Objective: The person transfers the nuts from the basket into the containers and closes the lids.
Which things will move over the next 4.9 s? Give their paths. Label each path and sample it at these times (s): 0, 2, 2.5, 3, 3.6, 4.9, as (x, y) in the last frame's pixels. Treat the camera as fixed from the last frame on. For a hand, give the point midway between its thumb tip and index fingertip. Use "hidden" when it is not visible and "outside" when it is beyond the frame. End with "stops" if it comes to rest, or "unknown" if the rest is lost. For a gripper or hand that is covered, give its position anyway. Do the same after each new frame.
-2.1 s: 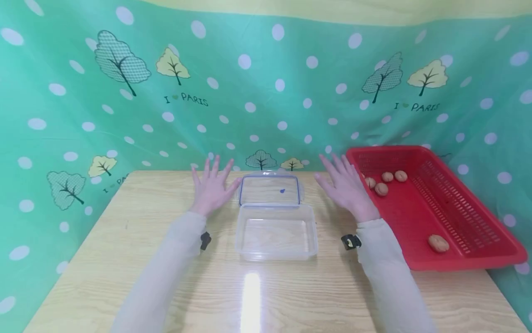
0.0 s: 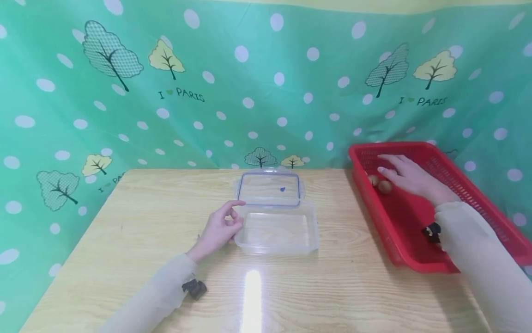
walnut: (446, 245) (446, 245) (437, 241) (428, 231) (417, 221) (418, 205)
right hand: (378, 167) (435, 226) (434, 236) (426, 234) (418, 221) (420, 205)

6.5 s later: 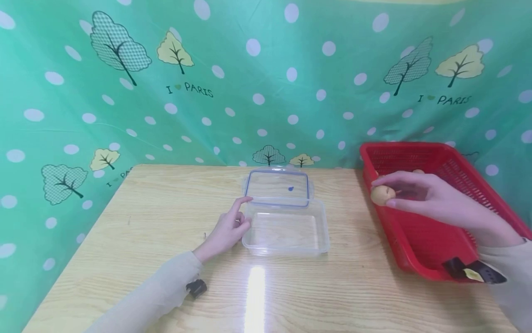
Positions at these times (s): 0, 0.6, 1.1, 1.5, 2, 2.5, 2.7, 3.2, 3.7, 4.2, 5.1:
walnut: (382, 195) (354, 196) (345, 200) (331, 205) (304, 229) (283, 238) (277, 238) (264, 237) (257, 241) stops
left hand: (247, 211) (249, 209) (250, 214) (251, 215) (251, 215) (252, 215) (252, 215) (254, 221) stops
right hand: (381, 197) (352, 197) (342, 202) (328, 207) (297, 233) (276, 241) (269, 241) (256, 242) (257, 243) (265, 236) (300, 209)

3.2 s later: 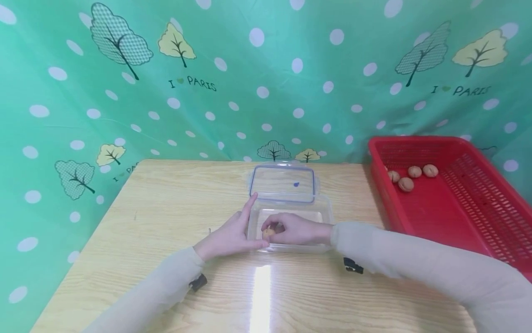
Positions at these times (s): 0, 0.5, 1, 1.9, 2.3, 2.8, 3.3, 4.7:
right hand: (261, 239) (261, 240) (269, 233) (305, 206) (319, 203) (332, 197) (349, 179) (401, 161)

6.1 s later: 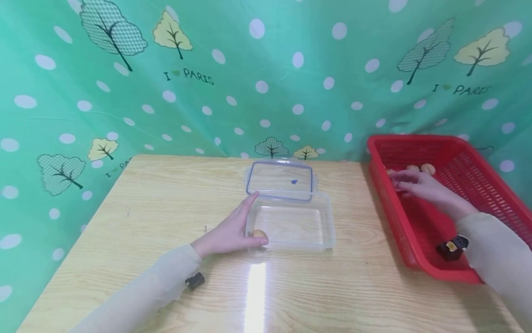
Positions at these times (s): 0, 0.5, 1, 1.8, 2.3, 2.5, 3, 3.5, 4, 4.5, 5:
walnut: hidden hidden hidden hidden hidden (394, 186) (398, 180) (401, 176) (402, 169) (395, 162) (380, 161)
right hand: (392, 180) (388, 185) (385, 190) (387, 189) (388, 188) (389, 185) (396, 177) (398, 174) (399, 171) (393, 164) (378, 158)

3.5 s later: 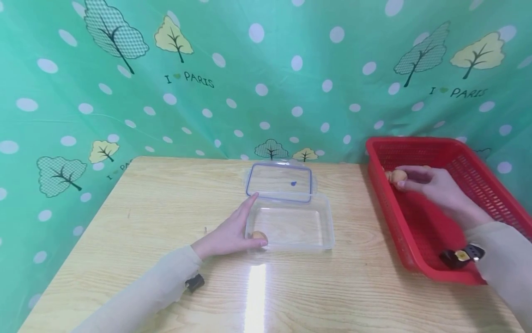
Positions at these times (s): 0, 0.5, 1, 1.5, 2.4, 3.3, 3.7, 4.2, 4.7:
walnut: (399, 178) (400, 171) (393, 164) (378, 163) (355, 165) (316, 192) (304, 204) (291, 219) (283, 233)
right hand: (396, 175) (397, 173) (391, 166) (376, 159) (353, 159) (313, 191) (300, 203) (286, 220) (277, 236)

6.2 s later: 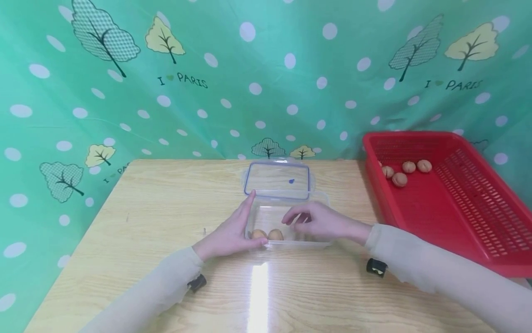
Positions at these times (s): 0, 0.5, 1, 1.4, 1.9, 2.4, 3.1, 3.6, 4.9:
right hand: (286, 228) (298, 225) (309, 218) (323, 212) (333, 207) (349, 190) (375, 171) (392, 168) (401, 168)

